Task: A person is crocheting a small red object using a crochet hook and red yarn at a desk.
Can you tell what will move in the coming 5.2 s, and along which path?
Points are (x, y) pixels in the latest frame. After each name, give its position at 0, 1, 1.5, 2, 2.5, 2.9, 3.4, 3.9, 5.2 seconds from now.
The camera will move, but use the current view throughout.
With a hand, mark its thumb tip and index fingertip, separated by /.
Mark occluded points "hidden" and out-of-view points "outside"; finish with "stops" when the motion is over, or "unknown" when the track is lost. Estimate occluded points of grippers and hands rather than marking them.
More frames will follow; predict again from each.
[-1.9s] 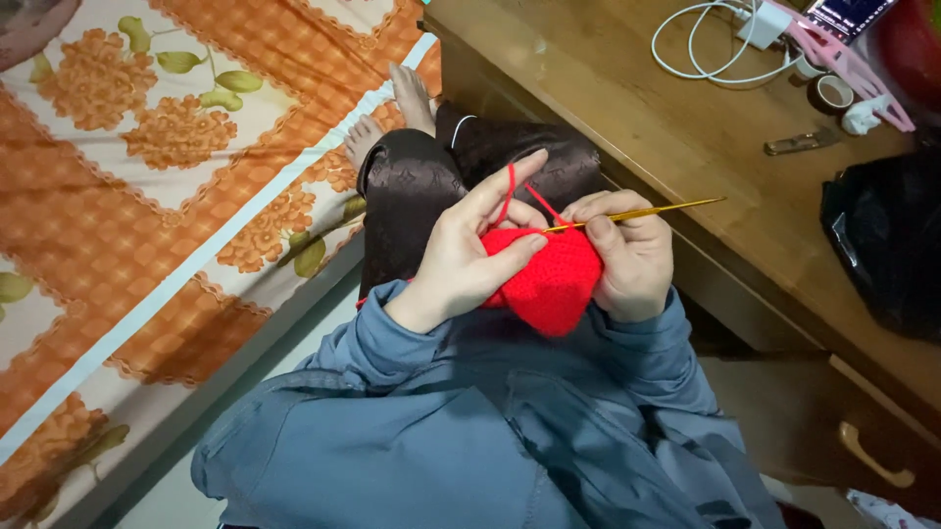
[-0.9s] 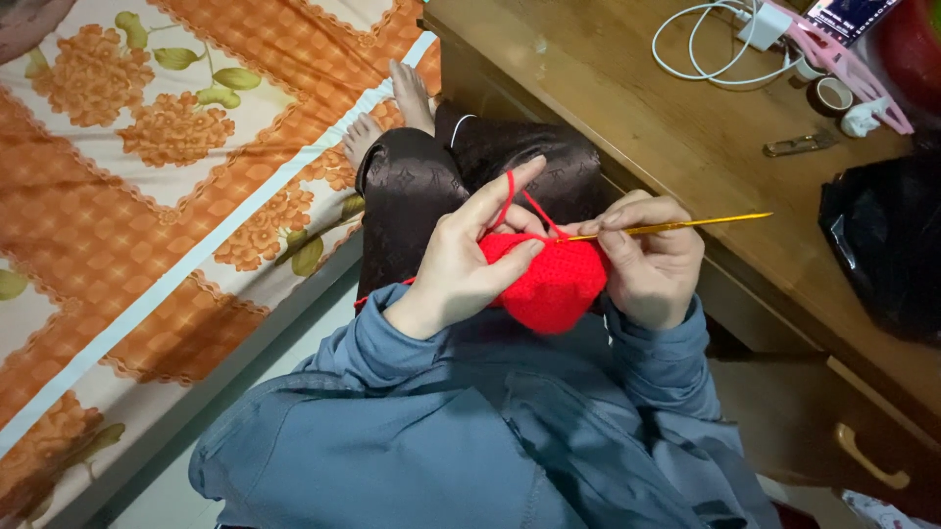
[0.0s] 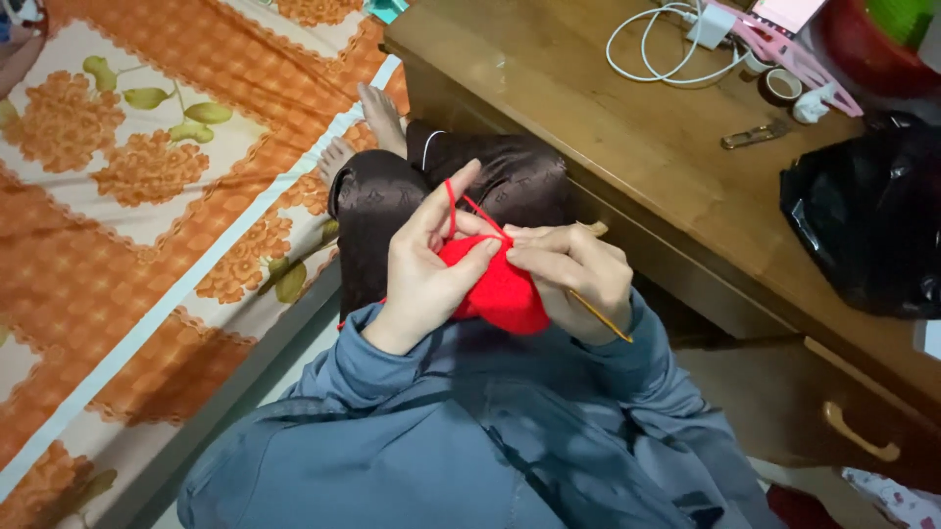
gold crochet hook: (576, 295) (565, 295) (589, 305) (600, 283) (609, 278) (598, 247) (584, 231) (592, 233) (628, 232)
left hand: (497, 242)/(474, 161) (510, 242)/(488, 172) (496, 243)/(485, 173) (488, 232)/(475, 171) (487, 225)/(478, 172) (498, 232)/(492, 181) (504, 250)/(523, 242) (518, 253)/(480, 166) (503, 264)/(520, 201)
right hand: (528, 257)/(508, 256) (521, 254)/(513, 258) (521, 277)/(534, 280) (541, 253)/(542, 262) (550, 247)/(545, 259) (551, 236)/(544, 224) (538, 212)/(528, 204) (560, 230)/(549, 220) (577, 240)/(560, 246)

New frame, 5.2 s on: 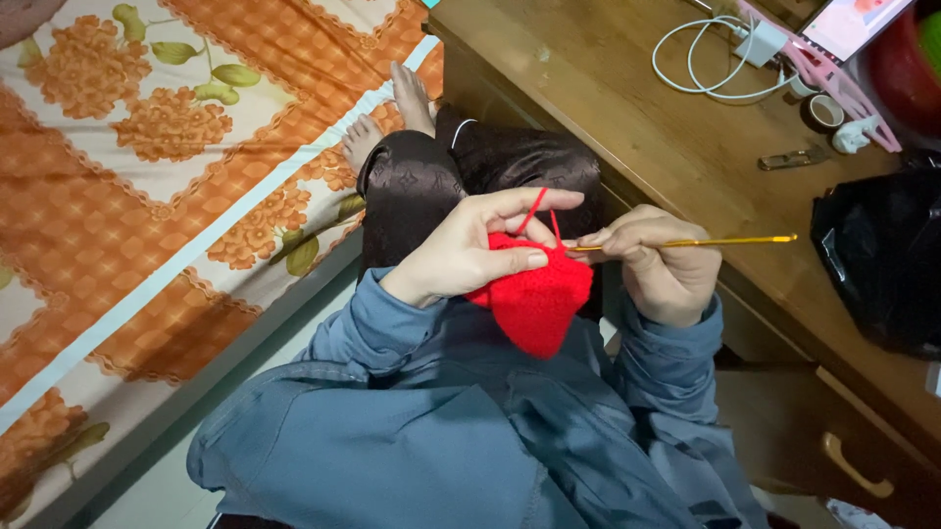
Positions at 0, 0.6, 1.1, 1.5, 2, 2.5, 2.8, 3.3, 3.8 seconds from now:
gold crochet hook: (681, 242) (631, 242) (652, 227) (669, 232) (669, 253) (642, 279) (637, 299) (656, 305) (651, 251)
red crocheted piece: (537, 297) (554, 285) (557, 283) (555, 286) (553, 286) (548, 286) (550, 286) (548, 288) (556, 285)
left hand: (547, 260)/(573, 199) (575, 248)/(580, 182) (547, 243)/(558, 188) (546, 242)/(558, 189) (544, 240)/(557, 183) (544, 238)/(553, 178) (546, 239)/(543, 171) (544, 232)/(551, 189) (551, 232)/(564, 202)
right hand: (628, 245)/(605, 248) (594, 234)/(582, 234) (613, 228)/(608, 224) (621, 228)/(614, 233) (608, 242)/(601, 245) (571, 244)/(569, 249) (575, 248)/(571, 254) (606, 271)/(591, 271) (608, 242)/(601, 231)

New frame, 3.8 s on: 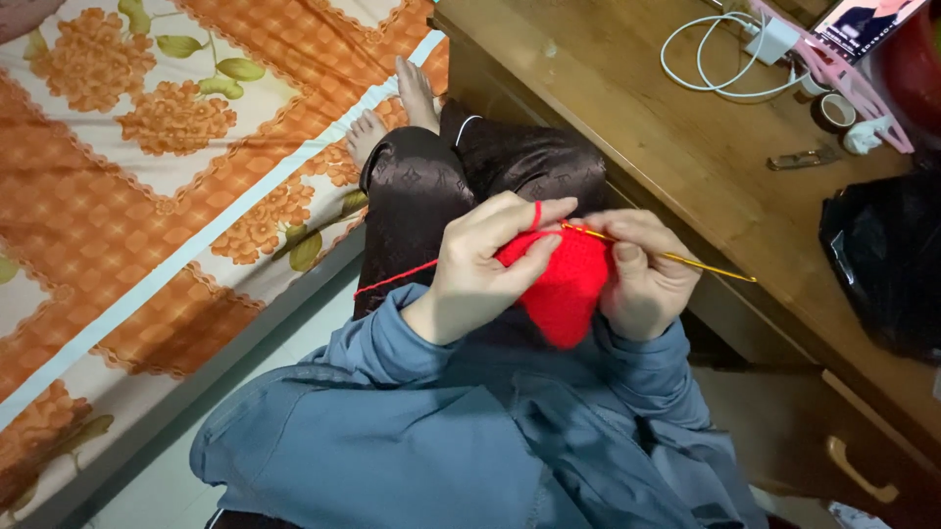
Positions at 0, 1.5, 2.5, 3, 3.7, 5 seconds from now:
gold crochet hook: (659, 251) (645, 267) (685, 231) (645, 242) (665, 232) (678, 267)
red crocheted piece: (562, 285) (554, 296) (546, 300) (562, 292) stops
left hand: (557, 232)/(571, 202) (571, 260)/(564, 164) (560, 262)/(584, 193) (589, 258)/(591, 186) (561, 254)/(572, 188) (554, 245)/(567, 180)
right hand: (615, 242)/(608, 231) (593, 252)/(585, 244) (653, 234)/(622, 243) (605, 242)/(596, 238) (622, 233)/(617, 234) (613, 247)/(608, 247)

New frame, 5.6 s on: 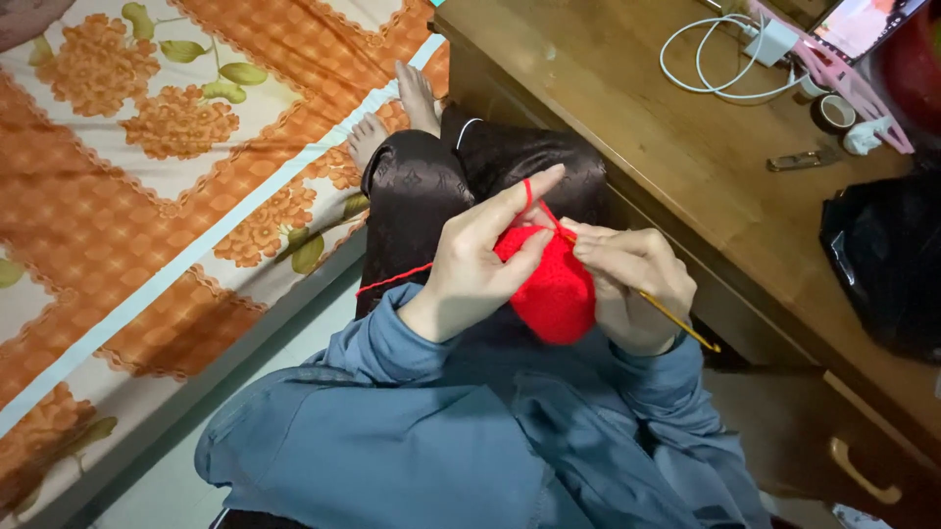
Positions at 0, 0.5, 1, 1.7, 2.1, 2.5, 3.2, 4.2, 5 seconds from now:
gold crochet hook: (643, 294) (623, 300) (653, 317) (648, 242) (669, 308) (646, 272) (639, 268) (627, 263) (672, 267)
red crocheted piece: (551, 287) (558, 285) (555, 291) (563, 291) (569, 331) (554, 309) (553, 292) (531, 297) (526, 305)
red yarn ball: hidden (501, 294) (501, 294) (486, 268) (476, 249) (434, 300) stops
left hand: (550, 230)/(556, 171) (558, 234)/(541, 153) (548, 232)/(549, 158) (563, 222)/(577, 170) (579, 304)/(606, 261) (568, 264)/(576, 244) (561, 235)/(593, 213) (556, 241)/(541, 144) (548, 249)/(561, 171)
right hand: (571, 248)/(574, 255) (579, 253)/(579, 256) (604, 280)/(593, 277) (626, 236)/(618, 234) (630, 307)/(607, 298) (579, 262)/(575, 253) (583, 233)/(590, 233) (575, 251)/(576, 237) (627, 263)/(597, 254)

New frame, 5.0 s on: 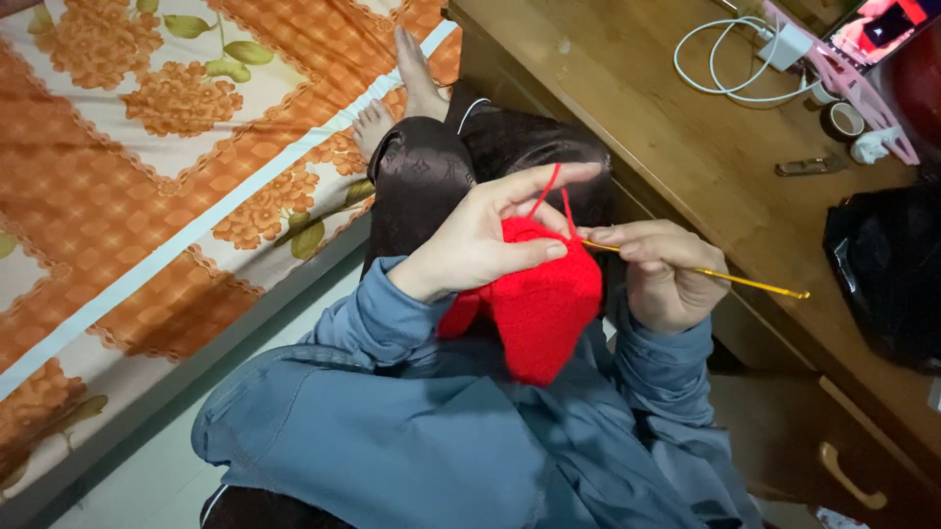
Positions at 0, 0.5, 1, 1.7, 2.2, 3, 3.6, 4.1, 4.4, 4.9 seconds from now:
gold crochet hook: (694, 269) (713, 228) (655, 239) (644, 221) (666, 216) (656, 248) (661, 244) (678, 250) (684, 265) (631, 306)
red crocheted piece: (543, 301) (547, 304) (577, 285) (564, 289) (568, 289) (567, 289) (569, 292) (569, 294) (568, 295) (554, 287)
left hand: (567, 246)/(585, 168) (572, 257)/(602, 183) (589, 229)/(608, 189) (556, 240)/(563, 169) (555, 242)/(566, 173) (561, 248)/(570, 172) (558, 246)/(568, 175) (561, 248)/(572, 180) (559, 246)/(570, 178) (561, 231)/(546, 154)
right hand: (649, 264)/(616, 253) (684, 238)/(642, 239) (631, 234)/(603, 238) (606, 224)/(605, 226) (622, 225)/(631, 217) (607, 239)/(611, 236) (605, 243)/(604, 236) (611, 250)/(611, 243) (606, 249)/(607, 247) (580, 245)/(577, 250)

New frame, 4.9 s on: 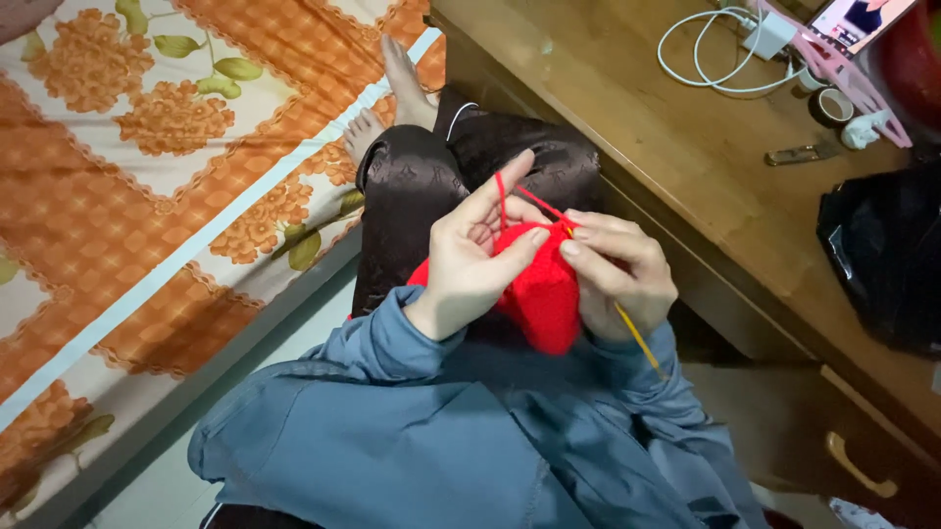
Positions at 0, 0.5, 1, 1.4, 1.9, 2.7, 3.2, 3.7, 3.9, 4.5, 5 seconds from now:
gold crochet hook: (617, 306) (638, 305) (635, 237) (626, 231) (639, 234) (632, 238) (622, 200) (630, 243) (652, 242) (671, 220) (634, 217)
red crocheted piece: (541, 289) (542, 291) (546, 287) (549, 286) (553, 290) (542, 281) (555, 283) (533, 286) (530, 293) (525, 301) (540, 279)
left hand: (546, 234)/(526, 157) (543, 230)/(539, 163) (548, 228)/(547, 176) (564, 243)/(575, 241) (551, 234)/(541, 167) (549, 245)/(551, 151) (534, 228)/(582, 204) (553, 231)/(531, 128) (554, 243)/(542, 147) (546, 260)/(562, 173) (561, 227)/(557, 153)
right hand: (565, 246)/(561, 251) (573, 271)/(575, 272) (601, 233)/(596, 222) (586, 211)/(577, 200) (612, 226)/(602, 217) (578, 232)/(573, 222) (597, 192)/(582, 172) (570, 228)/(570, 217) (587, 234)/(579, 226) (626, 232)/(597, 237) (592, 214)/(575, 213)

